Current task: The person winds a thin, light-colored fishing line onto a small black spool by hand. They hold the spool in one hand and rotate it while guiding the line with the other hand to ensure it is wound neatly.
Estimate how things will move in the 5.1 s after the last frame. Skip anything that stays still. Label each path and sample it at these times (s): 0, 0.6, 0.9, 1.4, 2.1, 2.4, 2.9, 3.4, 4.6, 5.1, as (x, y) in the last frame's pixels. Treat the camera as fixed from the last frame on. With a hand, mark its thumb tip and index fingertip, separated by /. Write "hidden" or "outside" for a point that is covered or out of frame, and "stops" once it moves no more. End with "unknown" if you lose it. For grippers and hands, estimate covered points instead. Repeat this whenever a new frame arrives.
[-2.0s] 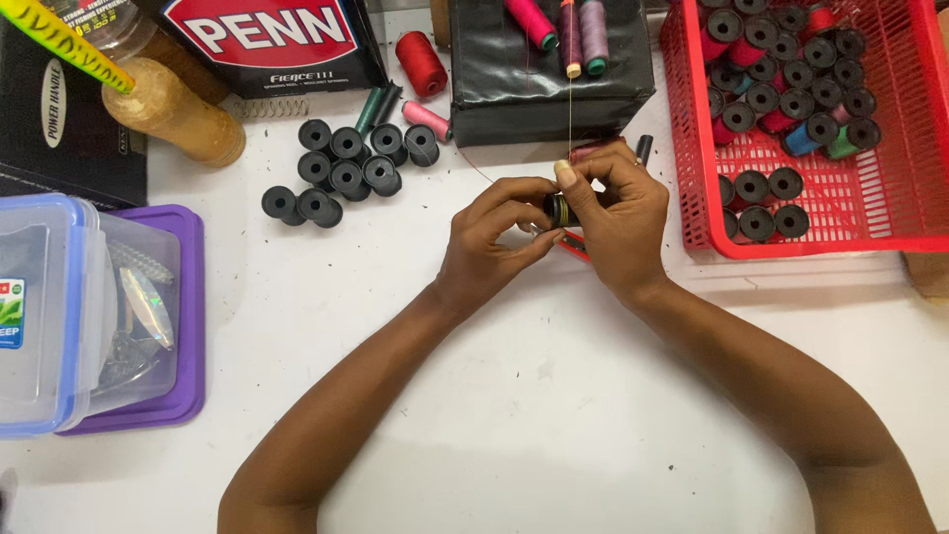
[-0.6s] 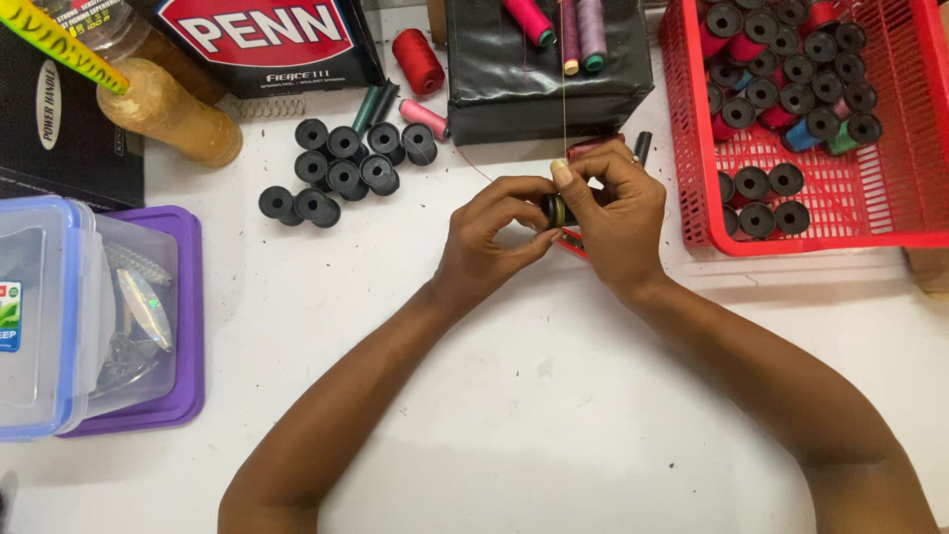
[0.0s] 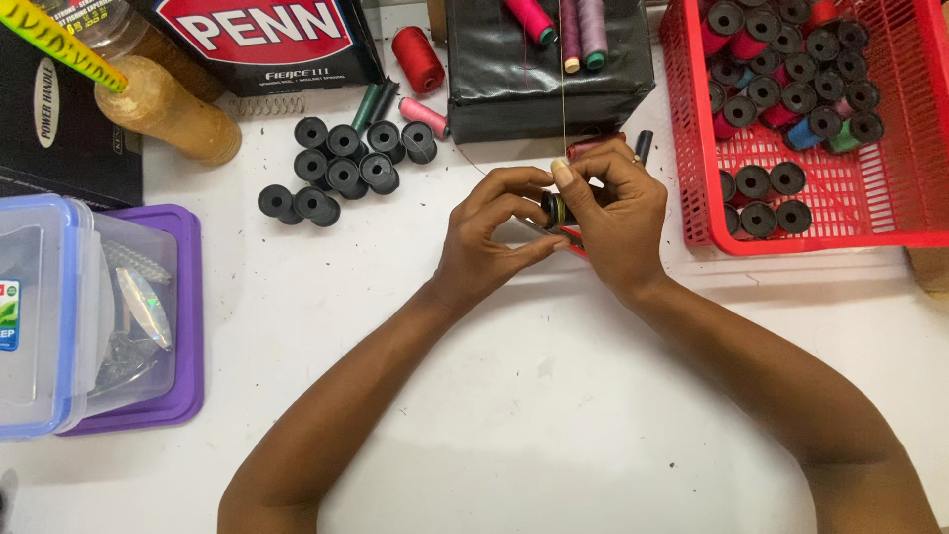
left hand: (570, 236)/(545, 223) (564, 229)/(543, 206) (573, 237)/(540, 184) (568, 236)/(536, 174) (569, 235)/(539, 172) (561, 228)/(541, 176) (567, 229)/(544, 176) (564, 229)/(543, 181) (565, 231)/(534, 170) (564, 231)/(537, 174)

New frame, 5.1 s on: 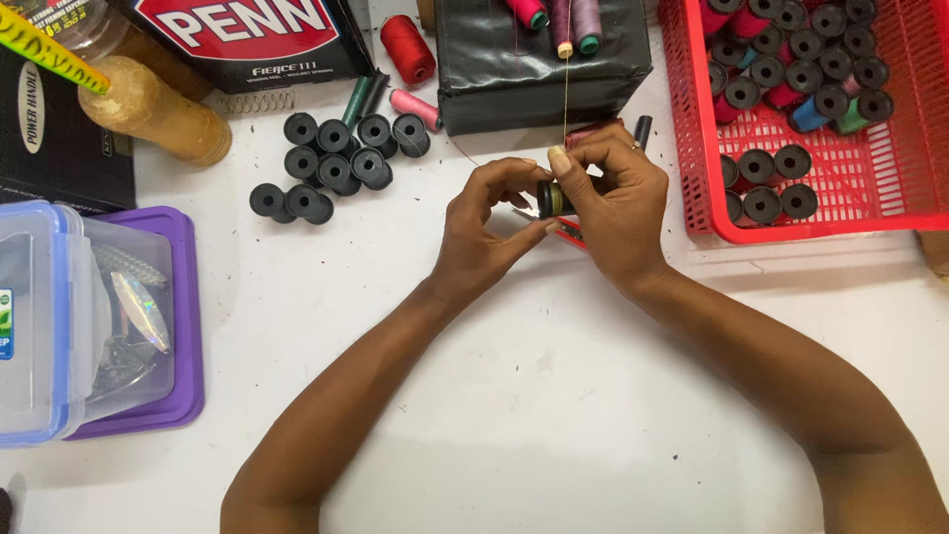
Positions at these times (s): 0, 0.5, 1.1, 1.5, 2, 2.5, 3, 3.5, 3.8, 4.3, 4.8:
left hand: (558, 223)/(529, 165) (556, 219)/(531, 167) (563, 225)/(533, 166) (566, 227)/(532, 159) (560, 224)/(525, 155) (559, 217)/(541, 175) (561, 224)/(547, 184) (564, 231)/(544, 175) (561, 223)/(548, 186) (561, 226)/(556, 192) (557, 221)/(533, 161)

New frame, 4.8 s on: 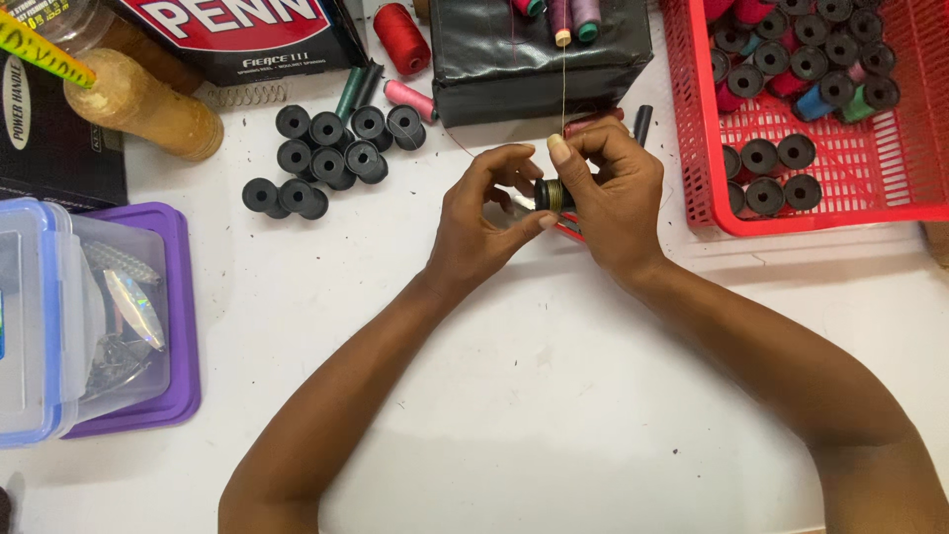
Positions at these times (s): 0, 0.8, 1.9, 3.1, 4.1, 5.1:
left hand: (555, 215)/(530, 152) (558, 216)/(552, 181) (556, 214)/(542, 170) (558, 217)/(547, 178) (558, 216)/(538, 166) (559, 213)/(547, 182)

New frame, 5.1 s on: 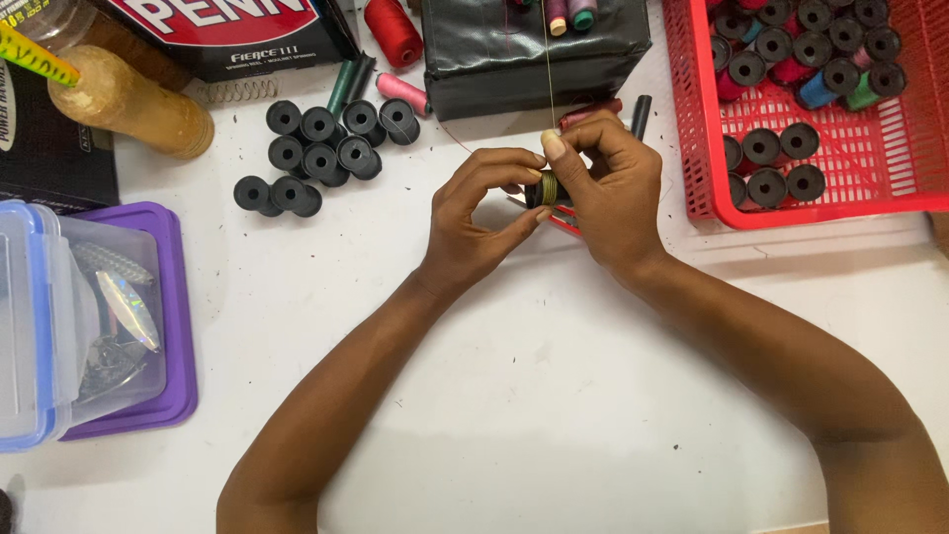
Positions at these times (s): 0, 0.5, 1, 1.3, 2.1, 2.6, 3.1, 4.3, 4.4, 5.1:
left hand: (555, 208)/(542, 176) (549, 206)/(536, 168) (547, 204)/(536, 174) (550, 207)/(533, 165) (548, 204)/(530, 160) (553, 209)/(543, 180) (553, 208)/(540, 173) (555, 209)/(537, 174) stops

